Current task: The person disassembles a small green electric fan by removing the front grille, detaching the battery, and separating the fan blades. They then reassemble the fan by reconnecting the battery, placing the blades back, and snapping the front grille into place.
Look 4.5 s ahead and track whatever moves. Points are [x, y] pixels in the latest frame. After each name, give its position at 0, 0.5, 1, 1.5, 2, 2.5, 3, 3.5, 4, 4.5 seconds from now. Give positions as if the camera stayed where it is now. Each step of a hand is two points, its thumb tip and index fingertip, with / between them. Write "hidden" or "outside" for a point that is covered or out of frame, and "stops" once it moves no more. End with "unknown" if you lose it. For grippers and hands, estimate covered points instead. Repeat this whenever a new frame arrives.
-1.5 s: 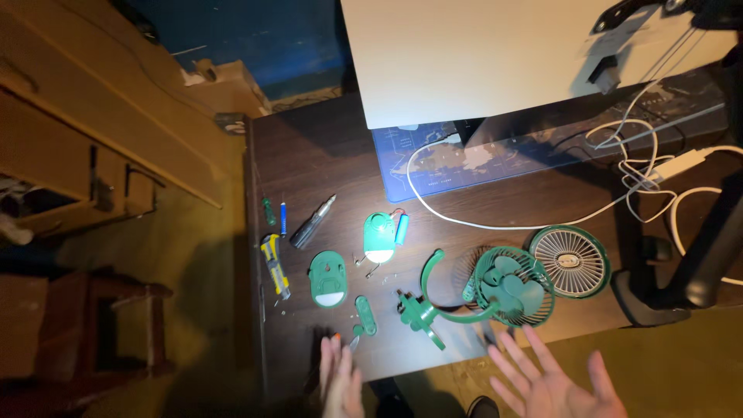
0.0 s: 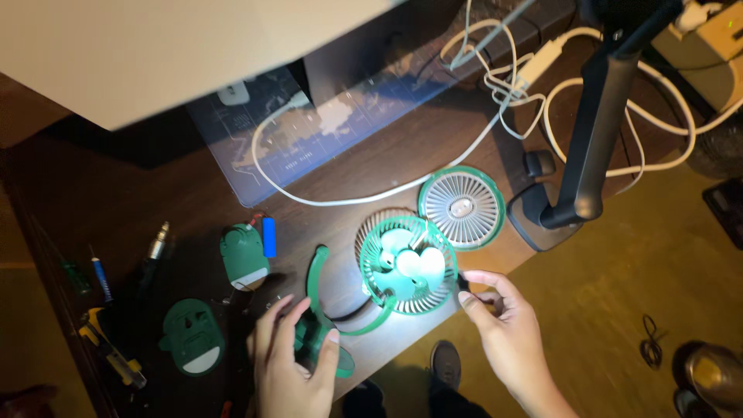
round green-rimmed front grille: [461, 208] [461, 208] [469, 215] [468, 216] [481, 208] [494, 214] [454, 253] [499, 225] [498, 222] [486, 220]
green fan cage with blades: [407, 264] [413, 268] [421, 270] [423, 270] [422, 267] [428, 263] [439, 268] [440, 265] [439, 261] [430, 268]
left hand: [334, 338]/[306, 302] [381, 270]/[361, 247] [421, 219]/[400, 202] [390, 244]/[373, 228] [383, 276]/[368, 252] [417, 249]/[403, 227] [422, 260]/[420, 241] [424, 271]/[412, 239] [435, 300]/[438, 250] [417, 280]/[416, 256]
right hand: [465, 299]/[466, 280] [497, 256]/[489, 247] [500, 236]/[522, 232] [503, 238]/[507, 234] [518, 231]/[529, 212] [524, 254]/[532, 233] [479, 307]/[475, 291] [518, 272]/[531, 252] [519, 259]/[526, 245] [512, 251]/[521, 234]

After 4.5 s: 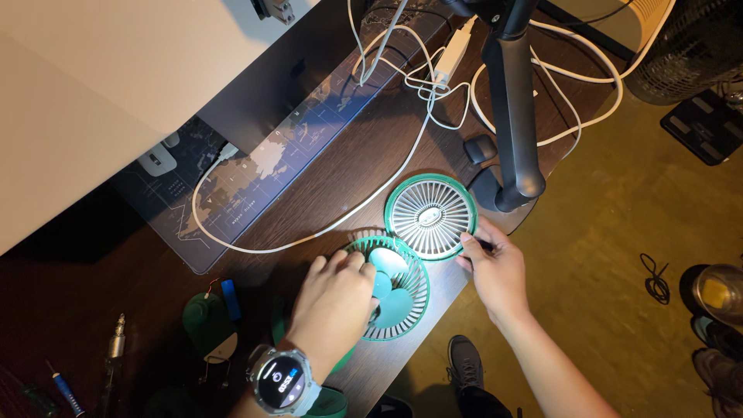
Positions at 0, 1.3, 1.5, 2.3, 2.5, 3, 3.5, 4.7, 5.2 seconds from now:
round green-rimmed front grille: [431, 216] [410, 219] [410, 219] [410, 219] [410, 219] [407, 212] [397, 215] [362, 342] [355, 333]
green fan cage with blades: [382, 287] [373, 297] [374, 296] [377, 302] [382, 305] [382, 305] [382, 305] [374, 332] [369, 326]
green U-shaped fan stand: [297, 377] [307, 383] [307, 382] [309, 384] [315, 387] stops
left hand: [372, 303]/[367, 278] [382, 285]/[355, 283] [378, 300]/[367, 289] [367, 313]/[386, 281] [364, 231]/[358, 213] [370, 196]/[366, 199] [337, 221]/[348, 210] [343, 333]/[332, 294] [342, 321]/[336, 281]
right hand: [465, 238]/[471, 218] [403, 308]/[396, 280] [403, 310]/[397, 280] [410, 323]/[404, 289] [446, 294]/[436, 279] [460, 212]/[444, 216] [466, 225]/[457, 207] [365, 391]/[397, 360] [357, 378]/[388, 350]

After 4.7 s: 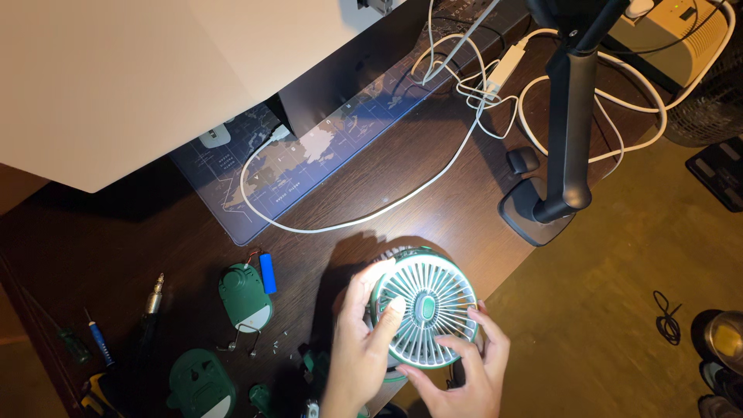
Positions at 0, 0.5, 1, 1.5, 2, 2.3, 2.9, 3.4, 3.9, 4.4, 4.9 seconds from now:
round green-rimmed front grille: [426, 309] [419, 301] [410, 298] [403, 301] [404, 300] [407, 298] [410, 304] [405, 303] [411, 296] [408, 300] [408, 301]
green fan cage with blades: [416, 311] [411, 306] [406, 301] [405, 303] [402, 300] [403, 299] [403, 303] stops
left hand: [397, 303]/[387, 267] [395, 293]/[390, 256] [379, 295]/[368, 263] [378, 310]/[367, 281] [399, 326]/[371, 280] [402, 327]/[374, 280] [406, 332]/[378, 284] [404, 331]/[377, 281] [395, 337]/[370, 274] [400, 345]/[372, 272] [404, 349]/[380, 275]
right hand: [401, 367]/[437, 341] [394, 353]/[431, 329] [391, 359]/[451, 296] [393, 364]/[445, 255] [410, 359]/[458, 260] [414, 359]/[457, 261] [417, 364]/[453, 265] [421, 363]/[439, 270] [431, 346]/[439, 273] stops

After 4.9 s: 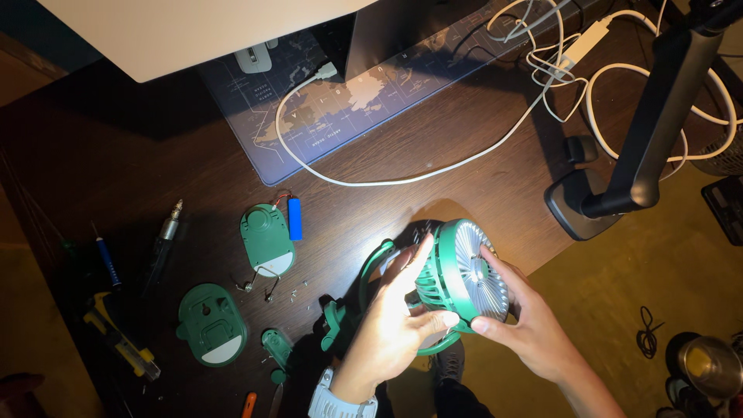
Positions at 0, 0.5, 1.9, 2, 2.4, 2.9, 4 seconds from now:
round green-rimmed front grille: [474, 273] [473, 276] [476, 330] [478, 329] [482, 331] [474, 329] [477, 319]
green fan cage with blades: [438, 278] [436, 281] [479, 288] [481, 289] [485, 291] [477, 288] [482, 279]
left hand: [456, 322]/[432, 240] [457, 330]/[438, 239] [426, 313]/[427, 257] [428, 314]/[428, 258] [438, 318]/[434, 262] [428, 309]/[425, 260] [468, 306]/[453, 251]
right hand: [473, 323]/[483, 251] [467, 333]/[483, 251] [529, 354]/[530, 297] [531, 357]/[533, 297] [541, 358]/[531, 282] [529, 351]/[515, 284] [527, 335]/[515, 279]

